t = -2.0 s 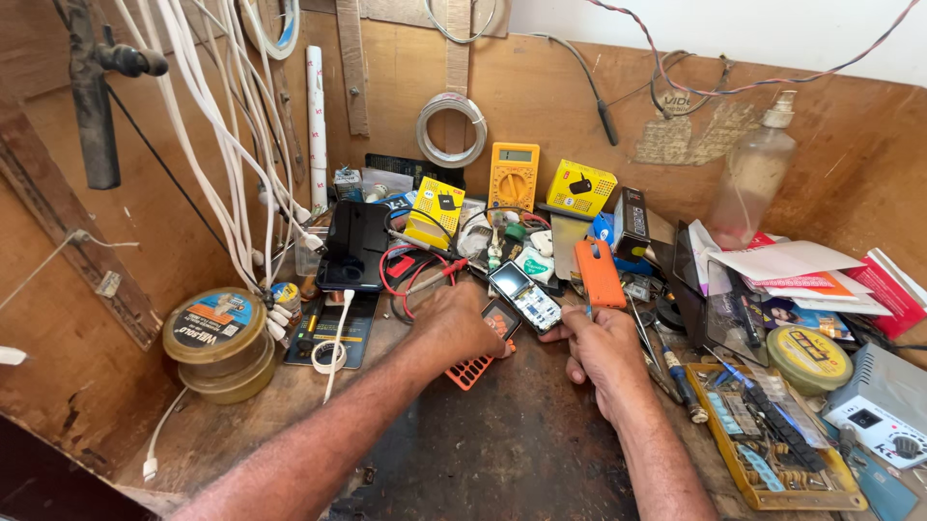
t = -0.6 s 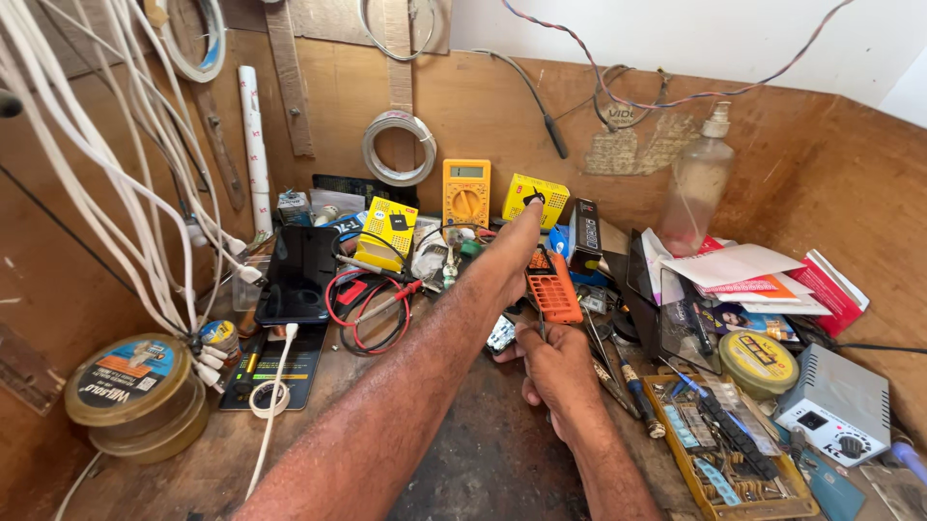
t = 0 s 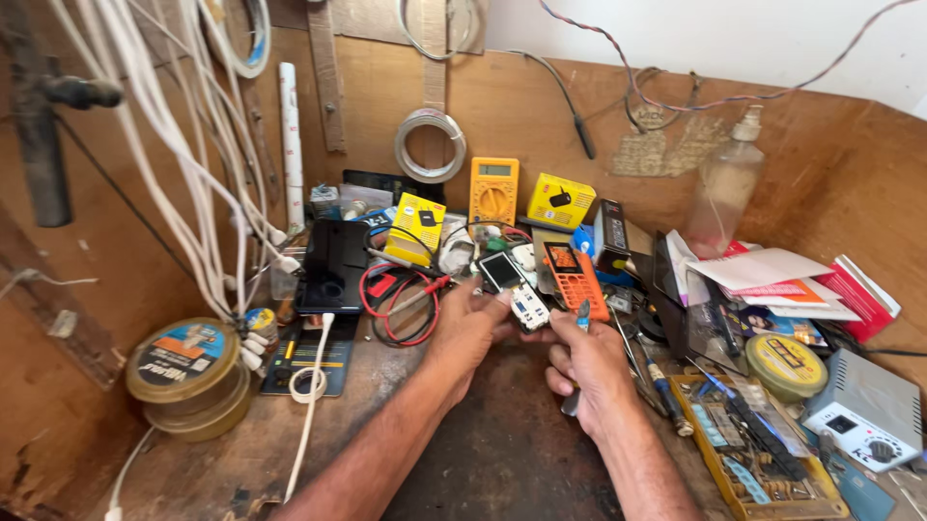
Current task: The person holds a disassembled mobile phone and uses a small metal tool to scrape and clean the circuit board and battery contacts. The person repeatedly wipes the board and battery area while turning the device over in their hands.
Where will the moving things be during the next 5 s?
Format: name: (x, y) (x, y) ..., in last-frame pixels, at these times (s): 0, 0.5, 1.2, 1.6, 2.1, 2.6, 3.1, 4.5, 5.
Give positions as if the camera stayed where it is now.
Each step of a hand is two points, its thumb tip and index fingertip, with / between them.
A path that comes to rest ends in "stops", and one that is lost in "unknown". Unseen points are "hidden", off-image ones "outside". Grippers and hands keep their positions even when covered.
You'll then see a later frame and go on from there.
flat metal scraping tool: (578, 359) (578, 352) (551, 319) (551, 322) (551, 325) (543, 333) (544, 338) (540, 333) (554, 356)
right hand: (557, 314)/(547, 320) (601, 293)/(541, 314) (541, 315)/(542, 302) (534, 318)/(538, 303) (533, 320)/(536, 306) stops

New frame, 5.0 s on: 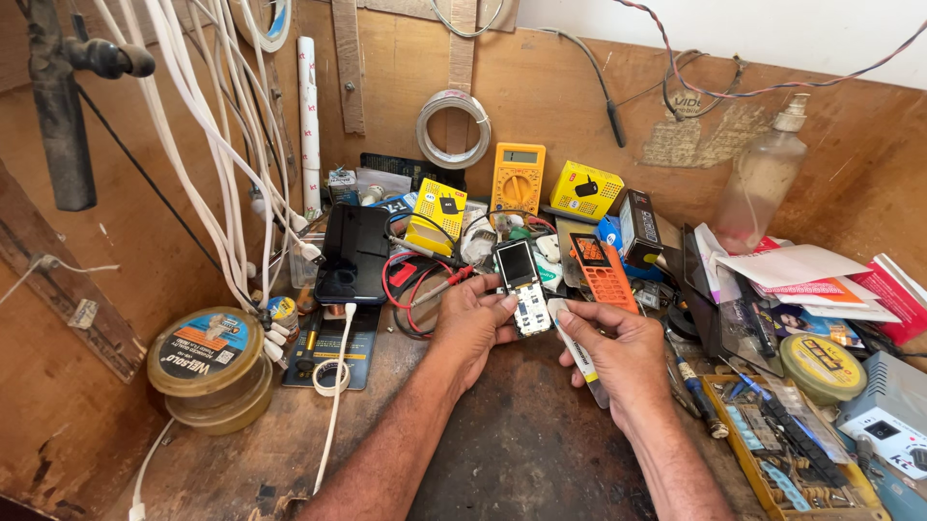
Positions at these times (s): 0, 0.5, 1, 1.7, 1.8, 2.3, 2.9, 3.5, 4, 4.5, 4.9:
phone circuit board with screen: (523, 287) (521, 287) (522, 284) (520, 282) (520, 280) (516, 286) (519, 285) (513, 286) (518, 283) (535, 304) (533, 313)
flat metal scraping tool: (579, 353) (576, 351) (584, 349) (569, 351) (571, 349) (579, 328) (577, 338) (585, 343) (591, 347) (596, 338) (591, 333)
left hand: (514, 296)/(510, 278) (514, 295)/(513, 279) (512, 289)/(514, 273) (495, 273)/(506, 246) (498, 272)/(509, 248) (515, 288)/(520, 262) (518, 292)/(521, 256) (511, 290)/(515, 269) (519, 297)/(509, 265) (551, 323)/(530, 292) (549, 342)/(535, 285)
right hand: (563, 317)/(561, 305) (563, 318)/(559, 307) (571, 313)/(572, 300) (557, 316)/(554, 305) (559, 316)/(556, 303) (562, 318)/(563, 298) (549, 326)/(550, 307) (542, 333)/(540, 314) (593, 303)/(591, 302) (577, 308)/(583, 305) (566, 309)/(575, 304)

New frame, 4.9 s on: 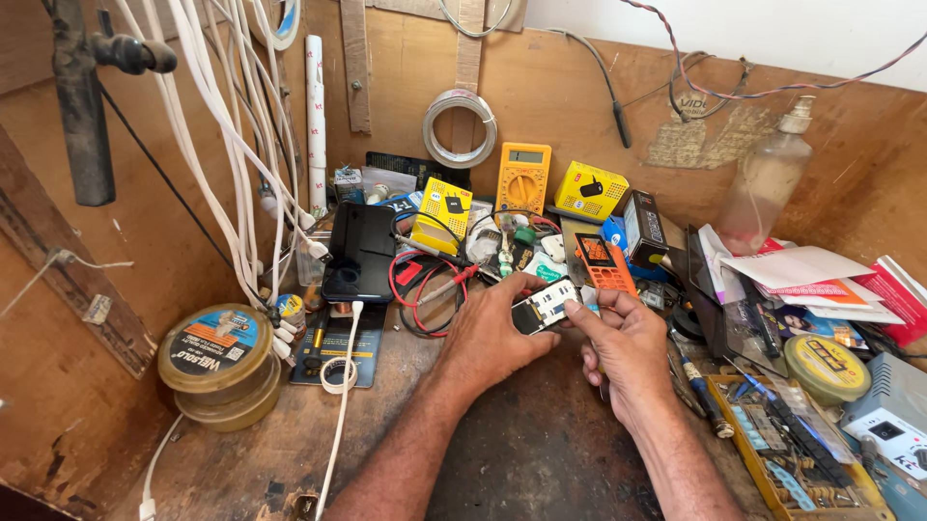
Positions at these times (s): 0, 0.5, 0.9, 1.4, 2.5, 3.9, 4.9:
phone circuit board with screen: (537, 310) (531, 298) stops
flat metal scraping tool: (595, 330) (583, 344) (576, 335) (570, 331) (564, 323) (586, 330) (556, 315)
left hand: (553, 339)/(539, 282) (537, 322)/(525, 272) (537, 327)/(526, 270) (534, 327)/(527, 268) (532, 327)/(527, 267) (532, 317)/(515, 272) (528, 322)/(519, 268)
right hand: (570, 306)/(579, 301) (574, 305)/(569, 303) (567, 311)/(565, 307) (564, 313)/(563, 309) (562, 312)/(561, 311) (579, 296)/(580, 291) (557, 313)/(557, 306)

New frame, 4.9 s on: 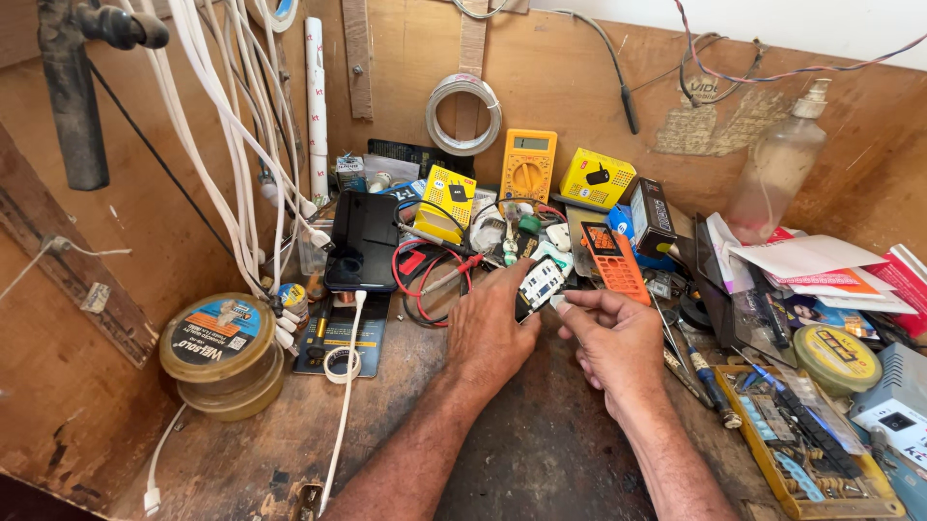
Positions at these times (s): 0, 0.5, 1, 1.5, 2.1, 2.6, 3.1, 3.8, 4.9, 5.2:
phone circuit board with screen: (536, 288) (541, 288) (532, 279) (531, 283) (543, 300) (545, 302) (545, 305) (548, 307) (568, 273) (542, 274)
flat metal scraping tool: (562, 308) (561, 307) (567, 310) (563, 301) (594, 291) (593, 297) (593, 302) (592, 319) (618, 326) (600, 330)
left hand: (534, 315)/(525, 261) (537, 321)/(533, 264) (541, 310)/(521, 258) (540, 309)/(518, 254) (535, 327)/(539, 269) (535, 330)/(540, 272) (535, 331)/(543, 274) (543, 335)/(548, 278) (551, 292)/(531, 265) (533, 282)/(537, 269)
right hand: (563, 307)/(563, 299) (563, 305)/(563, 300) (562, 299)/(564, 286) (560, 302)/(565, 284) (591, 290)/(596, 276) (582, 293)/(586, 279) (584, 293)/(589, 275) (580, 300)/(579, 288) (604, 288)/(609, 286) (569, 302)/(579, 300)

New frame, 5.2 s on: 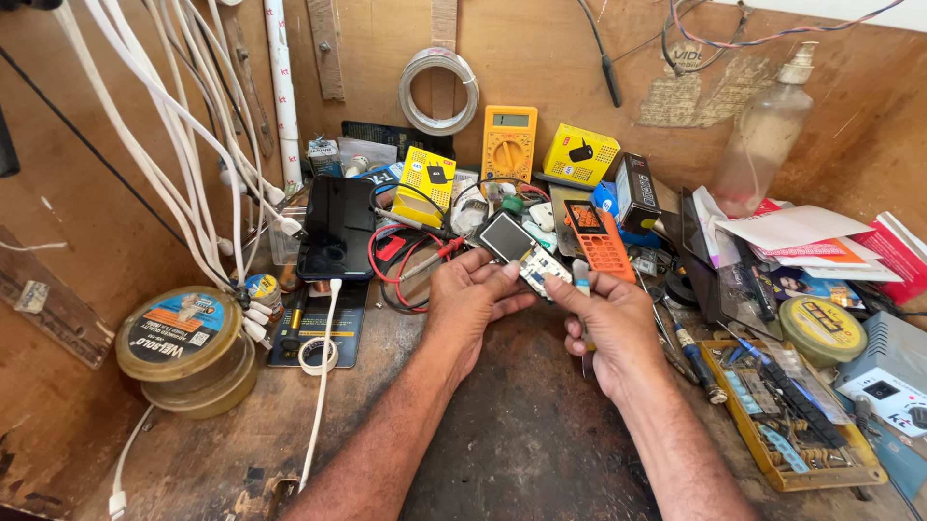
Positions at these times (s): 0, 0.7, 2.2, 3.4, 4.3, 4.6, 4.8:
flat metal scraping tool: (584, 311) (567, 280) (555, 283) (557, 288) (578, 322) (588, 310) (584, 288)
left hand: (514, 265)/(518, 252) (504, 260)/(512, 243) (498, 260)/(509, 239) (501, 263)/(516, 245) (501, 259)/(511, 251) (512, 255)/(505, 254) (537, 280)/(496, 207)
right hand: (552, 285)/(563, 282) (565, 271)/(569, 259) (555, 278)/(556, 264) (553, 275)/(555, 264) (556, 276)/(553, 280) (564, 275)/(565, 273) (564, 285)/(564, 276)

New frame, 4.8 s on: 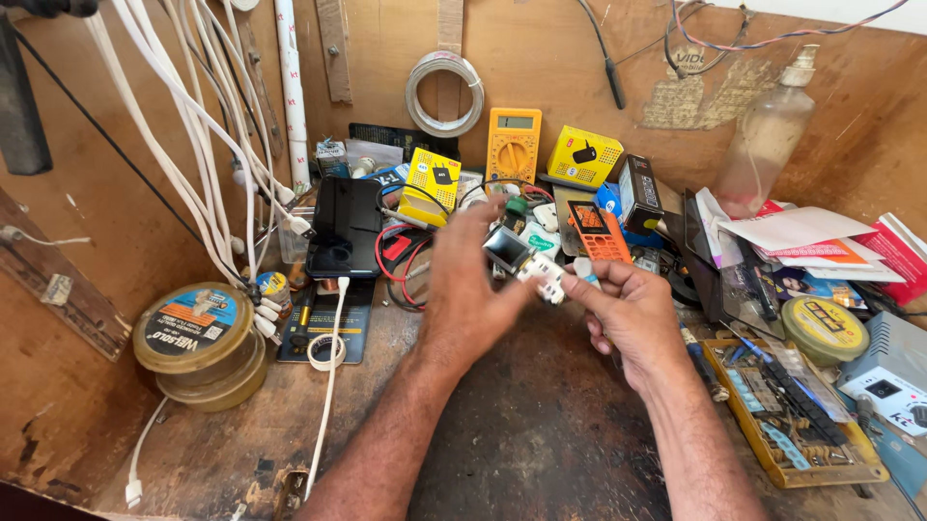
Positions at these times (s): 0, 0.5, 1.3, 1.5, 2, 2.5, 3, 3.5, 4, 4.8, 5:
phone circuit board with screen: (524, 265) (531, 297) (522, 294) (523, 295) (522, 294) (523, 293) (523, 287) (522, 286) (521, 282) (533, 290) (531, 294)
flat metal scraping tool: (588, 287) (586, 276) (558, 283) (561, 284) (565, 288) (575, 304) (581, 306) (582, 316) (582, 317) (586, 316) (597, 324)
left hand: (542, 277)/(502, 205) (544, 323)/(538, 274) (535, 318)/(525, 271) (535, 319)/(525, 272) (534, 319)/(526, 270) (540, 318)/(529, 267) (541, 308)/(525, 264) (541, 305)/(512, 265) (544, 305)/(506, 266) (563, 317)/(520, 257) (517, 242)/(500, 249)

